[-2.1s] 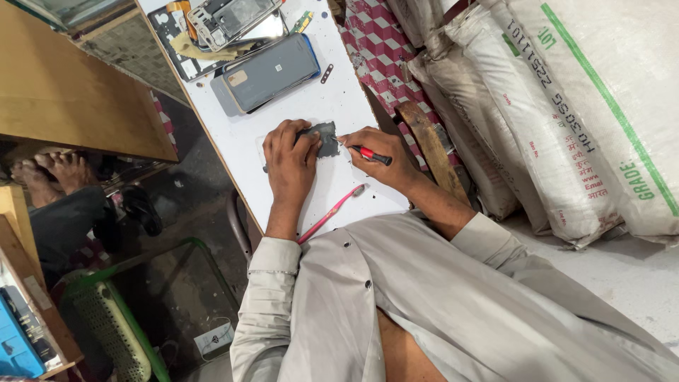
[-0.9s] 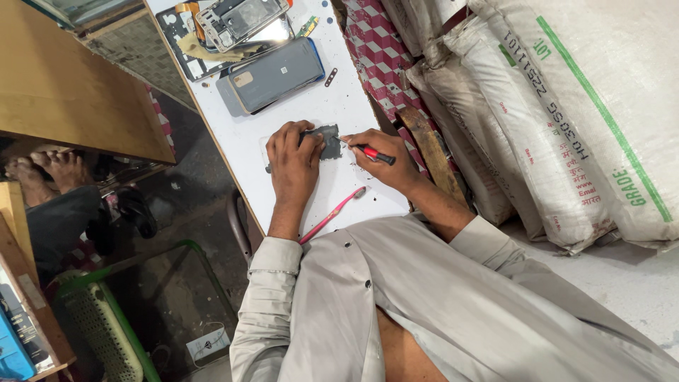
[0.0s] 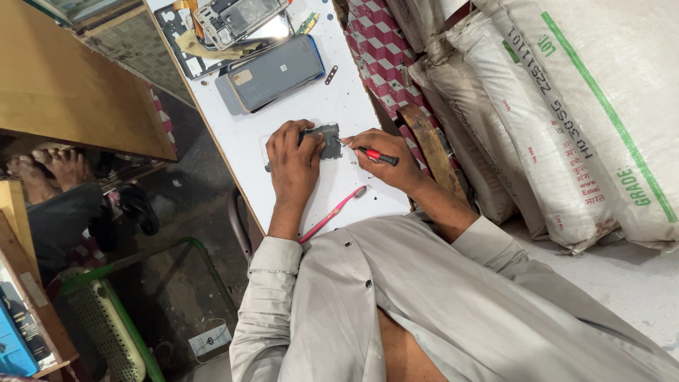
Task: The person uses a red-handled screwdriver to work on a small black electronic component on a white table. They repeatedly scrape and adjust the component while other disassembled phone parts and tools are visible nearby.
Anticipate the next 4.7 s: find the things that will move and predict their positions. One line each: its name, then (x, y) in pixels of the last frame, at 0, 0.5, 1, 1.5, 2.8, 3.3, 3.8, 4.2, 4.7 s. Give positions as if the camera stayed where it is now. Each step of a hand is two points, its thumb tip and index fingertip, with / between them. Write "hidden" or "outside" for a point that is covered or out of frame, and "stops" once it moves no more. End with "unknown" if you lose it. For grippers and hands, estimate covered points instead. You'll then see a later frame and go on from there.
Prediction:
red-handled screwdriver: (373, 154) (370, 159) (372, 158) (374, 154) (376, 154) (378, 153) (391, 149) (445, 121) (449, 107)
left hand: (323, 145)/(318, 141) (323, 145)/(318, 142) (323, 145)/(319, 142) (323, 145)/(319, 142) (335, 160)/(329, 149) (330, 158)/(330, 154) (289, 163)/(285, 167) (199, 225)/(207, 237) (212, 226)/(186, 227)
right hand: (357, 154)/(352, 145) (355, 160)/(347, 150) (357, 158)/(350, 150) (358, 155)/(351, 145) (359, 158)/(353, 150) (359, 159)/(354, 152) (372, 154)/(365, 148) (430, 116)/(426, 107) (434, 101)/(438, 84)

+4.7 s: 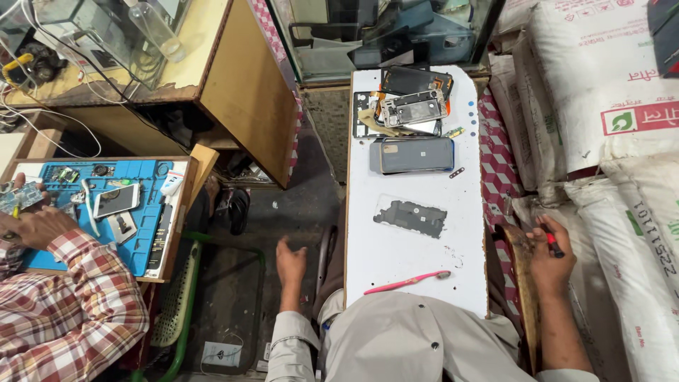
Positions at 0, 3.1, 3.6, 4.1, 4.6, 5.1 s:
red-handled screwdriver: (550, 238) (445, 247) (444, 248) (444, 248) (470, 245) (472, 232)
right hand: (537, 228)/(544, 217) (430, 239)/(426, 230) (429, 238)/(425, 230) (429, 239)/(425, 231) (451, 236)/(453, 227) (456, 227)/(455, 221)

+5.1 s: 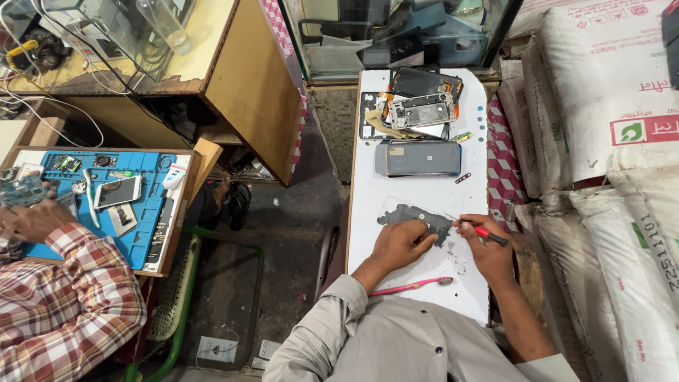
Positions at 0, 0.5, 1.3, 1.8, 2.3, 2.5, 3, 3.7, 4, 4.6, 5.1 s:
red-handled screwdriver: (481, 231) (475, 230) (483, 252) (476, 253) (477, 247) stops
left hand: (435, 238)/(418, 241) (429, 227)/(414, 229) (437, 229)/(435, 218) (445, 232)/(446, 220) stops
right hand: (464, 225)/(462, 219) (458, 224)/(461, 221) (467, 241)/(471, 239) (462, 240)/(466, 234) stops

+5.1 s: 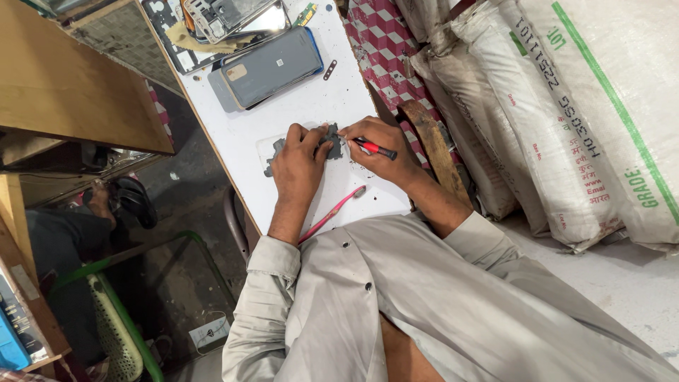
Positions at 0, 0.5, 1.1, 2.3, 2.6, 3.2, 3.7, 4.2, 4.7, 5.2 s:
red-handled screwdriver: (370, 146) (372, 145) (371, 149) (387, 138) (386, 135) (370, 147) (380, 154) (377, 156) stops
clear phone back panel with black coating: (301, 146) (299, 147) (295, 147) (299, 146) (298, 145) (303, 143) (317, 157) (296, 170) stops
left hand: (332, 145)/(323, 133) (332, 146)/(324, 131) (330, 143)/(330, 135) (325, 130)/(323, 129) (325, 130)/(322, 128) (321, 129)/(320, 127) (306, 134)/(308, 141) (199, 211)/(204, 208) (252, 252)/(252, 253) (256, 247)/(259, 248)
right hand: (350, 142)/(347, 135) (352, 141)/(349, 134) (350, 145)/(348, 140) (381, 150)/(361, 107) (376, 145)/(357, 108) (351, 138)/(344, 122) (360, 139)/(355, 133) (355, 144)/(350, 137) stops

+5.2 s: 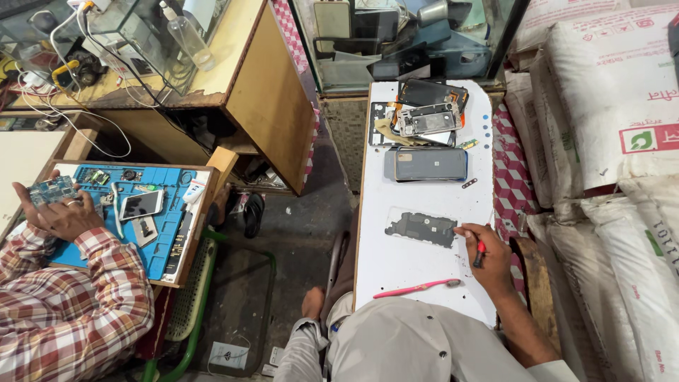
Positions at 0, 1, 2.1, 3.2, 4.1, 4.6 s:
left hand: (327, 282)/(326, 285) (326, 285)/(327, 282) (325, 283)/(328, 293) (325, 283)/(330, 294) (319, 316)/(318, 319) (323, 305)/(320, 303)

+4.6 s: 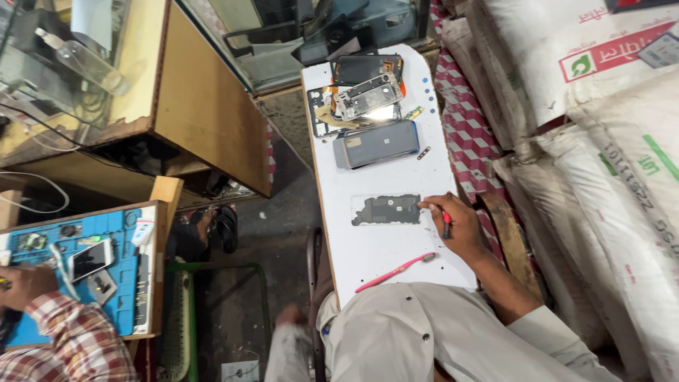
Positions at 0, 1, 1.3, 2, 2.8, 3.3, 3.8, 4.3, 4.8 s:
red-handled screwdriver: (447, 218) (444, 228) (444, 237) (453, 218) (461, 219) (456, 221) (449, 223) stops
clear phone back panel with black coating: (386, 209) (386, 209) (386, 209) (407, 206) (412, 205) (414, 202) (408, 200) (406, 202) (399, 204)
left hand: (308, 311)/(306, 309) (315, 222)/(313, 222) (293, 234)/(293, 233) (409, 220)/(403, 201) (411, 218)/(409, 200) (409, 213)/(416, 198) (409, 212)/(414, 201) (416, 217)/(413, 200) (415, 216)/(423, 197)
right hand: (431, 205)/(427, 201) (432, 217)/(428, 213) (429, 225)/(421, 217) (442, 211)/(443, 199) (448, 212)/(448, 206) (443, 212)/(444, 203) (438, 211)/(438, 202) stops

